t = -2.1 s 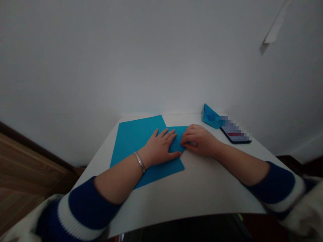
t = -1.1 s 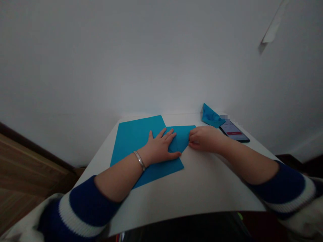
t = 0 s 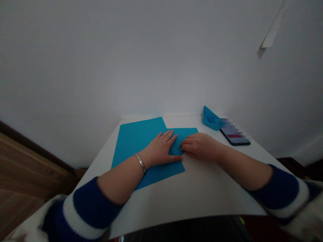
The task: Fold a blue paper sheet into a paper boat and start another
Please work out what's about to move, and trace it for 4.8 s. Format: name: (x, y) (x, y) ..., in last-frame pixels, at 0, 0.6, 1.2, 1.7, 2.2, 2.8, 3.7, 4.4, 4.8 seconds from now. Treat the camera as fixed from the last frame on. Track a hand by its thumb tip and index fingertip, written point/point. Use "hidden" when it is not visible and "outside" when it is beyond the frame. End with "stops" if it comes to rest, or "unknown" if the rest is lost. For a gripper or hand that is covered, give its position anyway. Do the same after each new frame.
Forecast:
partly folded blue paper: (179, 139) (181, 134) (181, 134) (181, 133) (177, 129) (182, 133) stops
left hand: (182, 160)/(177, 136) (180, 146)/(176, 146) (179, 143)/(176, 144) (175, 133)/(174, 136) (165, 126)/(165, 127) (180, 138)/(177, 137) (182, 143)/(179, 144) (177, 141)/(175, 144) (169, 137)/(170, 139)
right hand: (185, 150)/(185, 151) (186, 143)/(186, 144) (185, 142)/(184, 143) (192, 135)/(190, 136) (197, 132)/(195, 132) (190, 135)/(187, 131) (186, 143)/(185, 145) (185, 142)/(186, 146) (191, 140)/(189, 143)

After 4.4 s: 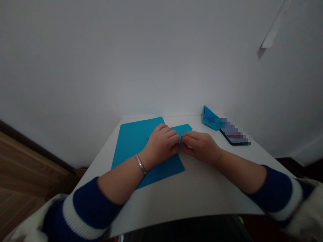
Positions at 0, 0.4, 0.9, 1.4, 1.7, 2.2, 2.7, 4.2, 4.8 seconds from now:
partly folded blue paper: (180, 132) (179, 133) (177, 135) (177, 136) (177, 138) (178, 142) (181, 138) (179, 139) (180, 140)
left hand: (176, 142)/(175, 144) (168, 138)/(169, 139) (158, 136)/(159, 138) (159, 131)/(160, 130) (174, 140)/(169, 131) (171, 143)/(174, 134) (178, 149)/(180, 141) (176, 148)/(177, 141) (178, 154)/(178, 142)
right hand: (184, 143)/(185, 147) (190, 141)/(188, 144) (191, 143)/(190, 146) (192, 145)/(190, 147) (184, 151)/(185, 153) (184, 147)/(181, 140) (188, 142)/(195, 138) (187, 152)/(182, 143) (189, 151)/(181, 144)

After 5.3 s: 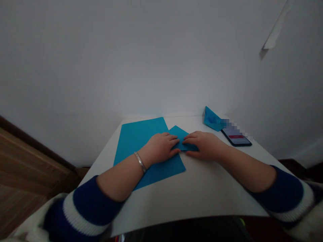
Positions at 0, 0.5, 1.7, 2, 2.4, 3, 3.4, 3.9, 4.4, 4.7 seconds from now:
partly folded blue paper: (181, 140) (181, 140) (181, 145) (181, 146) (181, 147) (182, 147) (181, 147) (182, 150) (184, 151) (184, 151)
left hand: (180, 151)/(179, 142) (174, 146)/(175, 144) (178, 149)/(178, 146) (178, 147)/(175, 145) (176, 145)/(175, 144) (177, 148)/(174, 143) (176, 150)/(175, 142) (171, 153)/(177, 142) (167, 154)/(178, 141) (166, 154)/(177, 142)
right hand: (187, 153)/(183, 144) (191, 144)/(189, 145) (190, 148)/(186, 145) (188, 143)/(188, 145) (185, 147)/(184, 143) (185, 143)/(187, 143) (186, 144)/(188, 144) (189, 147)/(189, 144) (189, 148)/(189, 145) (188, 151)/(190, 145)

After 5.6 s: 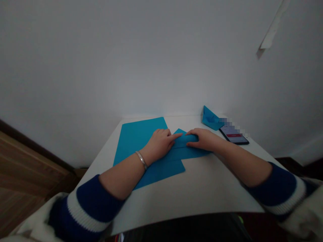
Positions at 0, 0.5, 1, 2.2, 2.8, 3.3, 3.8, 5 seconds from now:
left hand: (173, 141)/(180, 135) (173, 143)/(184, 141) (176, 147)/(183, 143) (175, 148)/(184, 144) (173, 147)/(182, 144) (176, 144)/(184, 143) (180, 144)/(182, 144) (164, 150)/(172, 138)
right hand: (187, 144)/(185, 136) (188, 144)/(186, 136) (195, 145)/(194, 139) (206, 146)/(212, 145) (208, 147)/(207, 145) (187, 144)/(179, 145) (187, 146)/(181, 147) (209, 146)/(209, 150)

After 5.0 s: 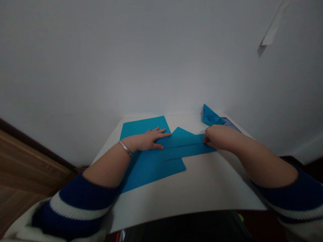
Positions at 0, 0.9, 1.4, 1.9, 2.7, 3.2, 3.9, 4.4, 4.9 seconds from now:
partly folded blue paper: (180, 143) (178, 142) (179, 140) (177, 138) (180, 138) (181, 134) (184, 144) (185, 130) (186, 130)
left hand: (163, 148)/(171, 135) (169, 143)/(167, 140) (173, 145)/(173, 136) (167, 139)/(166, 141) (170, 137)/(169, 133) (166, 133)/(175, 125) (175, 136)/(186, 130) (169, 132)/(173, 126) (171, 143)/(182, 130)
right hand: (210, 144)/(210, 148) (203, 139)/(210, 142) (197, 139)/(197, 137) (195, 131)/(196, 130) (189, 136)/(191, 133) (191, 125)/(192, 129) (190, 130)/(189, 130) (199, 127)/(197, 125) (199, 129)/(198, 125)

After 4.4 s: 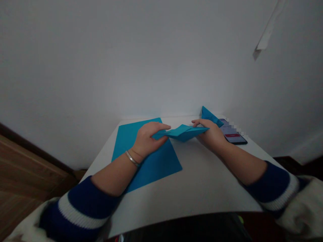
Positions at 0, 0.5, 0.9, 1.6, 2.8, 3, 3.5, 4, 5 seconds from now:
partly folded blue paper: (182, 132) (183, 133) (179, 127) (177, 143) (177, 144) (179, 144) (177, 137) (178, 139) (178, 141)
left hand: (166, 135)/(170, 129) (169, 145)/(179, 133) (165, 131)/(164, 130) (161, 135)/(163, 134) (174, 159)/(177, 138) (174, 153)/(177, 142) (171, 147)/(169, 145) (171, 144)/(167, 144) (175, 148)/(173, 146)
right hand: (195, 130)/(193, 128) (196, 131)/(194, 128) (194, 128)/(193, 126) (193, 136)/(194, 136) (188, 154)/(178, 145) (187, 156)/(177, 144) (188, 146)/(181, 145) (189, 142)/(188, 143) (185, 146)/(183, 144)

